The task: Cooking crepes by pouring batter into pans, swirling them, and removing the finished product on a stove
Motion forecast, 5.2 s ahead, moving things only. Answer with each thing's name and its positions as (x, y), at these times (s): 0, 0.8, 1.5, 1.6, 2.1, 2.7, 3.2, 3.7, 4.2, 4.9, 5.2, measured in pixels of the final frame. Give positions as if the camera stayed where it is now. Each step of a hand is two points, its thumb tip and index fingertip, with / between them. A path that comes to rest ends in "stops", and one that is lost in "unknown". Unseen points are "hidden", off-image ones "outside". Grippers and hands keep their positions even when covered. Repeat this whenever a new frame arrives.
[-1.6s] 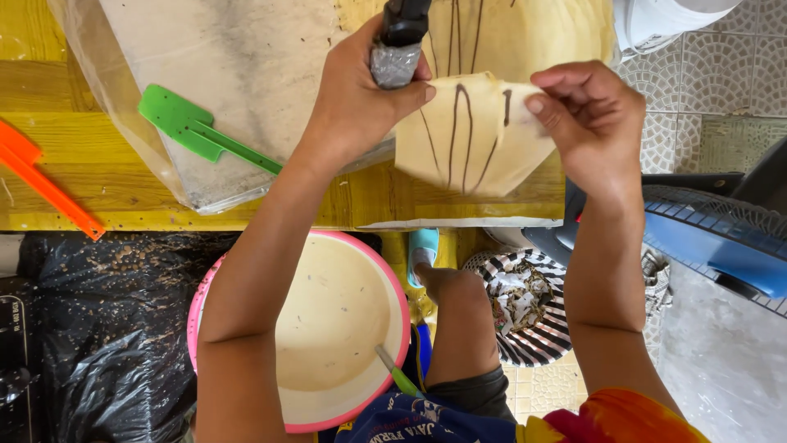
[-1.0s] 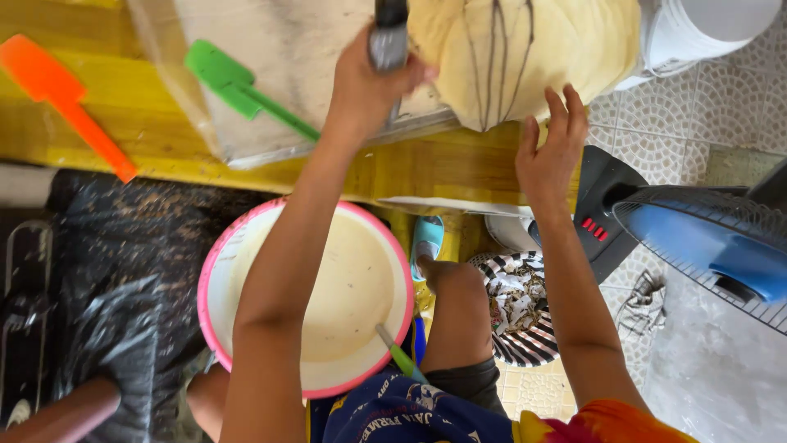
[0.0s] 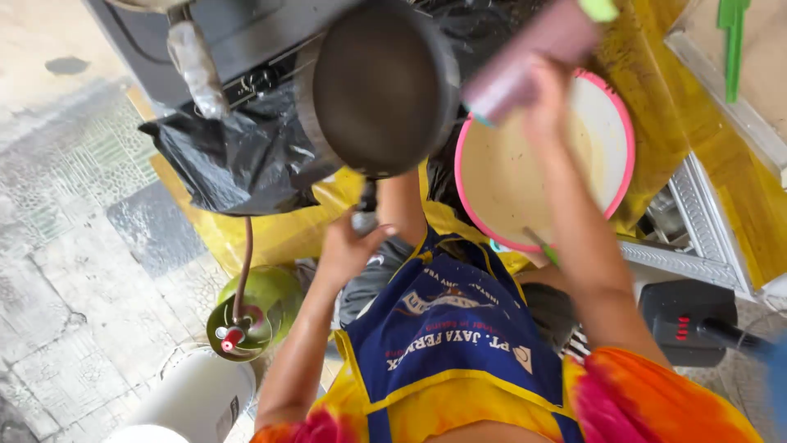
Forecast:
black frying pan with wrapped handle: (379, 89) (579, 193) (308, 62) (366, 68) (525, 165) (546, 149) (543, 119) (556, 107) (592, 178) (576, 168) (576, 165)
squeeze bottle with green cap: (535, 59) (648, 247) (447, 18) (442, 19) (421, 21) stops
ladle with green handle: (541, 246) (541, 246) (555, 242) (557, 241) (567, 238) (600, 222) (623, 161) (600, 181) (605, 181) (599, 192) (634, 200)
left hand: (394, 231)/(374, 234) (510, 266)/(491, 259) (380, 238)/(363, 242) (399, 245)/(383, 245) (471, 240)/(439, 240) (488, 192)/(463, 198) (484, 176)/(470, 194) (521, 204)/(506, 208) (522, 240)/(504, 236) (508, 227)/(493, 228) (507, 225)/(490, 226)
right hand: (532, 66)/(546, 53) (609, 263)/(642, 242) (427, 37)/outside (450, 71)/(475, 39) (592, 255)/(588, 260) (666, 292)/(662, 257) (664, 245)/(686, 212) (652, 263)/(664, 235) (634, 253)/(656, 233) (622, 256)/(642, 242) (647, 267)/(668, 256)

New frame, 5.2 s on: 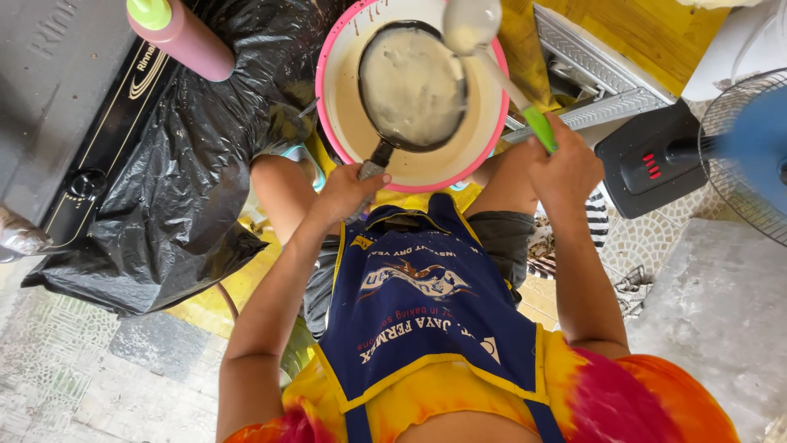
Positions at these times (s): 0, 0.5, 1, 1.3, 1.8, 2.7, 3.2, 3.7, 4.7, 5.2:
black frying pan with wrapped handle: (412, 86) (419, 103) (385, 94) (332, 116) (69, 92) hidden hidden hidden (27, 230) (27, 230)
black frying pan with wrapped handle: (21, 231) (21, 231) (21, 231) (21, 231) outside outside hidden hidden (135, 157) (405, 126)
squeeze bottle with green cap: (182, 37) (182, 37) (182, 37) (182, 37) (182, 37) (182, 37) (182, 37) (182, 37) (232, 48) (463, 140)
ladle with green handle: (504, 81) (463, 155) (465, 176) hidden hidden (476, 181) stops
left hand: (386, 179)/(377, 187) (336, 171)/(338, 178) (335, 179)/(337, 179) (313, 188)/(316, 187) (138, 188)/(165, 206) unknown
right hand: (533, 141)/(548, 119) (488, 175)/(483, 164) (456, 188)/(467, 161) (191, 219)/(165, 200) outside outside unknown

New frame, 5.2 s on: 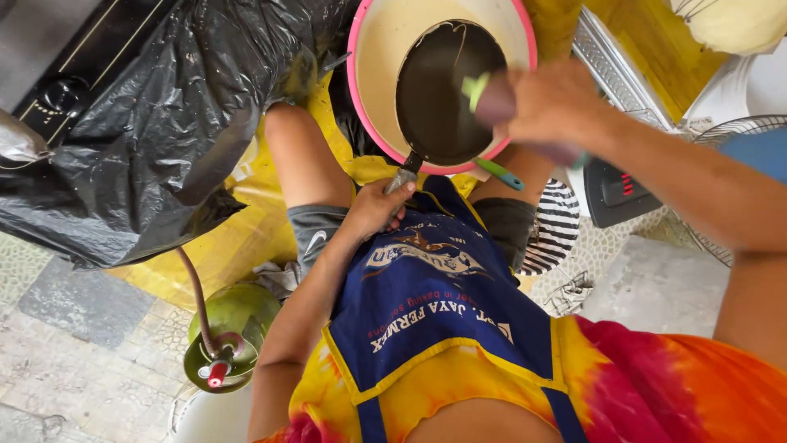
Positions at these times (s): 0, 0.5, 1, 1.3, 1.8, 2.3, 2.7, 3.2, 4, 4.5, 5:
black frying pan with wrapped handle: (451, 94) (428, 63) (85, 73) (253, 55) (407, 76) (415, 47) (396, 9) (402, 11) (480, 74) (504, 73) (506, 73)
squeeze bottle with green cap: (523, 117) (539, 92) outside outside outside stops
ladle with green handle: (496, 172) (496, 172) (496, 172) (496, 172) (500, 113) (510, 96) (498, 36) (501, 44) (525, 75) (528, 67) (540, 64)
left hand: (413, 183)/(405, 200) (391, 174)/(392, 190) (228, 239)/(232, 234) (287, 212)/(293, 227) (369, 163)/(350, 175) (370, 119)/(351, 144) (366, 91)/(351, 115) (392, 132)/(396, 137) (423, 151)/(409, 160) (435, 164)/(425, 172) (436, 163)/(425, 171)
right hand: (494, 135)/(515, 90) (498, 98)/(522, 65) outside (392, 87)/(398, 52) (540, 133)/(539, 132) (584, 137)/(584, 107) (567, 104)/(571, 64) (576, 114)/(576, 80) (561, 143)/(577, 118) (576, 140)/(591, 112) (580, 141)/(597, 113)

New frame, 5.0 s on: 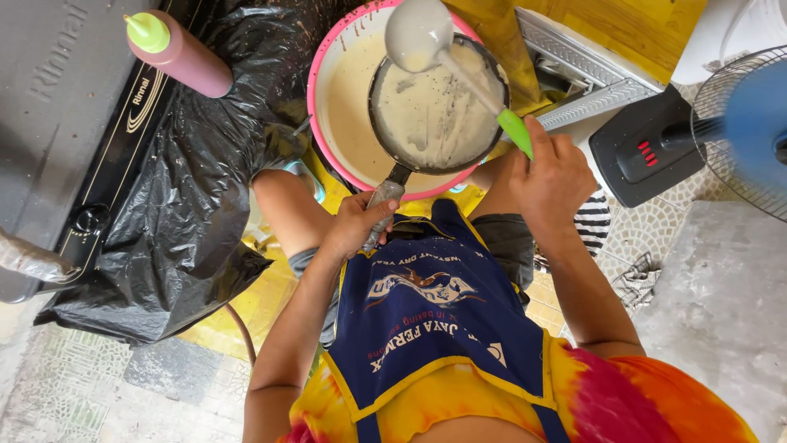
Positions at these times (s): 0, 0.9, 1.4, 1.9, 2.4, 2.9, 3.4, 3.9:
black frying pan with wrapped handle: (439, 103) (351, 80) (366, 87) (415, 93) (457, 99) (401, 90) outside outside
ladle with green handle: (472, 85) (461, 162) (457, 176) (473, 182) stops
left hand: (396, 201)/(392, 210) (338, 210)/(330, 208) (352, 201)/(344, 203) (373, 210)/(362, 217) (362, 171)/(351, 153) (352, 178)/(339, 173) (321, 113)/(327, 130) outside
right hand: (529, 148)/(531, 119) (491, 187)/(488, 174) (464, 180)/(465, 169) (565, 107)/(569, 104) (565, 204)/(566, 202) (410, 101)/(404, 81) outside outside

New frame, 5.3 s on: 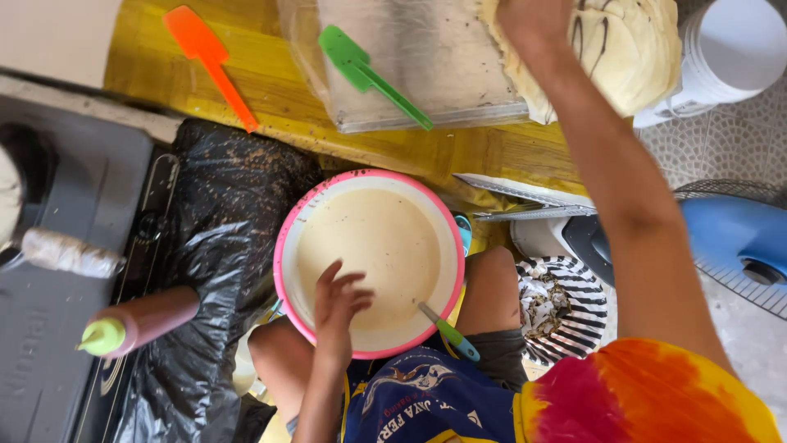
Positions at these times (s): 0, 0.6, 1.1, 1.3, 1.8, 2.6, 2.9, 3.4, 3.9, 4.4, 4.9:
black frying pan with wrapped handle: hidden outside (203, 399) (328, 352) (361, 343) outside (257, 333) (318, 305) (321, 306) (272, 327) (284, 300)
squeeze bottle with green cap: (141, 322) (141, 322) (269, 352) (382, 383) (442, 365) (130, 336) (143, 361) stops
ladle with green handle: (446, 330) (446, 330) (446, 330) (446, 330) (446, 330) (422, 331) (412, 332) (448, 282) (390, 331) (340, 327) (331, 391)
left hand: (348, 289)/(340, 264) outside outside (343, 435)/outside (365, 425)/(362, 436) outside outside (314, 398)/(301, 409) (308, 382)/(311, 393) (278, 402)/(298, 409) (331, 379)/(339, 384)
right hand: (476, 1)/outside (194, 353)/(201, 300) (260, 363)/(246, 305) (365, 408)/(363, 338) (425, 377)/(440, 334) (153, 334)/(142, 293) (410, 345)/(410, 320) (492, 299)/(494, 296) (459, 358)/(445, 332) (422, 337)/(396, 329) (429, 399)/(402, 392)

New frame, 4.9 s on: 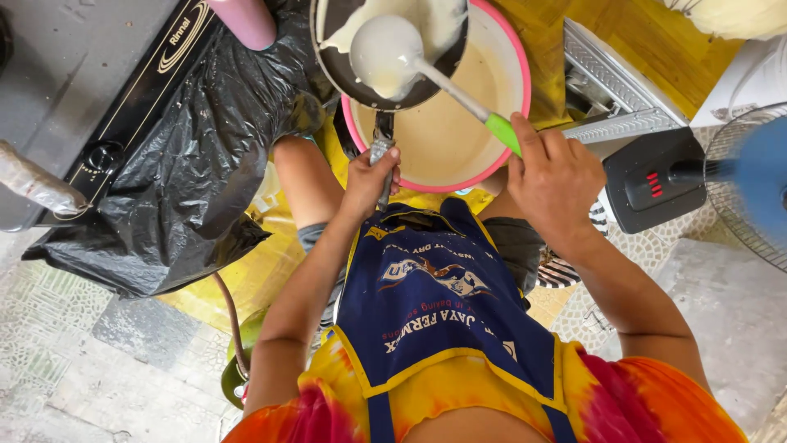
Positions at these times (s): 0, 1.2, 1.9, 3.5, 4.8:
black frying pan with wrapped handle: (39, 182) (39, 182) (39, 182) outside hidden
black frying pan with wrapped handle: (389, 39) (476, 86) (466, 78) outside hidden
ladle with green handle: (449, 89) (506, 68) (516, 131) (503, 176) (503, 176)
left hand: (396, 149)/(397, 163) (415, 191)/(402, 198) (362, 154)/(346, 157) (90, 167)/(116, 187) unknown
right hand: (526, 145)/(514, 115) (556, 139)/(569, 108) (541, 167)/(550, 156) outside unknown

